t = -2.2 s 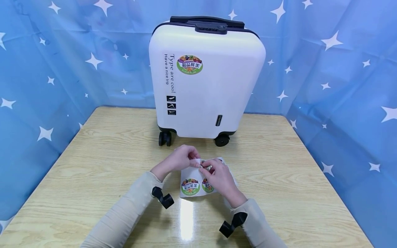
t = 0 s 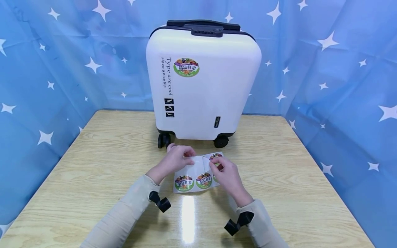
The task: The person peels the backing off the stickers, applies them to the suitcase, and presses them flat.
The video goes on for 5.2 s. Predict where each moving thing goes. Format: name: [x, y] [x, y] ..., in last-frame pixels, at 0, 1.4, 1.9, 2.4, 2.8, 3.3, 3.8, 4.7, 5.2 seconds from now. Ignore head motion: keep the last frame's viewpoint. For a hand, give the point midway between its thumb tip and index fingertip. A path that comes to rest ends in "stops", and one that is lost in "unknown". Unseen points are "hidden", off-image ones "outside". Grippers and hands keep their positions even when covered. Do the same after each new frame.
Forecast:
white sticker backing sheet: [200, 173] [197, 175] [197, 175] [197, 182] stops
oval fruit sticker: [207, 163] [210, 164] [213, 162] [212, 157] [210, 153] [206, 148] [205, 146] [202, 153] [202, 157]
oval fruit sticker: [216, 159] [215, 160] [215, 165] [214, 169] stops
left hand: [200, 160] [193, 162] [193, 162] [195, 159] [201, 152] [205, 146] [205, 144] [204, 152] [206, 156]
right hand: [215, 165] [221, 163] [225, 161] [225, 158] [222, 152] [218, 151] [211, 157] [216, 153] [215, 156]

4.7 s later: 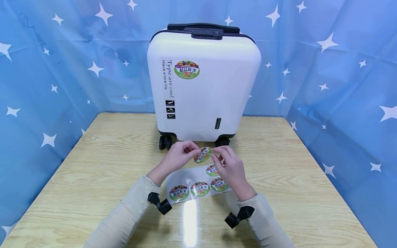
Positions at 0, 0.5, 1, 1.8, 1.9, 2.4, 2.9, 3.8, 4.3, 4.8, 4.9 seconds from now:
oval fruit sticker: [203, 154] [203, 158] [205, 155] [206, 145] [206, 144] [208, 140] [206, 133] [209, 119] [211, 110] [212, 102] [212, 101]
left hand: [205, 153] [207, 156] [205, 153] [203, 144] [202, 143] [204, 140] [204, 132] [205, 117] [205, 108] [207, 100] [207, 98]
right hand: [217, 154] [215, 157] [217, 156] [221, 146] [221, 146] [222, 142] [222, 135] [225, 121] [226, 112] [227, 104] [227, 102]

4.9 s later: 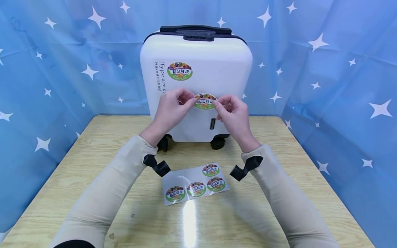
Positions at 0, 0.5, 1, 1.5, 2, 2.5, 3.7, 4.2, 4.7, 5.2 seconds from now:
oval fruit sticker: [205, 101] [207, 95] [208, 87] [210, 80] [210, 74] stops
left hand: [200, 99] [202, 91] [204, 83] [206, 75] [205, 68] [206, 68] [203, 72] [202, 75] [209, 65] [203, 69]
right hand: [220, 103] [221, 95] [223, 87] [225, 80] [225, 73] [226, 71] [227, 77] [227, 77] [221, 67] [227, 73]

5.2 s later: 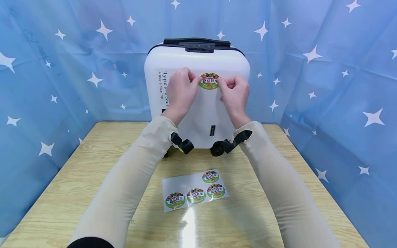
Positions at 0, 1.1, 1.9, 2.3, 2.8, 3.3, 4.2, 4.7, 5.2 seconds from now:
left hand: [204, 78] [207, 92] [205, 100] [205, 107] [203, 115] [207, 126] [208, 144] [208, 156] [207, 167]
right hand: [226, 81] [221, 92] [217, 102] [215, 106] [213, 116] [213, 124] [215, 142] [215, 152] [216, 162]

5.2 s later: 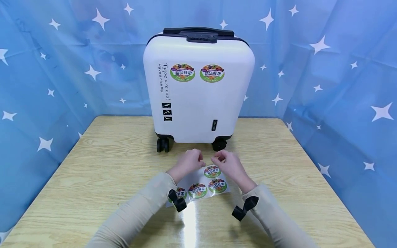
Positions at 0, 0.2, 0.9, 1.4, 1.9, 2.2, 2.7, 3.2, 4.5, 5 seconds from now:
left hand: [209, 163] [208, 166] [206, 173] [206, 174] [206, 172] [207, 169] [210, 165] stops
right hand: [218, 158] [218, 163] [221, 170] [220, 174] [219, 173] [217, 171] [213, 170] [213, 169] [214, 168] [217, 168]

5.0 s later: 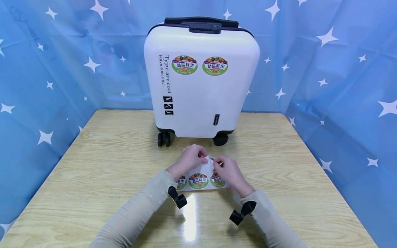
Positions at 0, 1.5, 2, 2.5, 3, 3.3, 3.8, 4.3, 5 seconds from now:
oval fruit sticker: [213, 162] [225, 158] [232, 155] [226, 153] [216, 147] [211, 148] [205, 141] [205, 142] [204, 147]
left hand: [212, 160] [209, 159] [208, 159] [209, 155] [209, 149] [211, 146] [209, 143] [206, 143] [204, 149]
right hand: [219, 164] [236, 156] [244, 153] [239, 151] [229, 146] [220, 147] [213, 151] [213, 151] [217, 143]

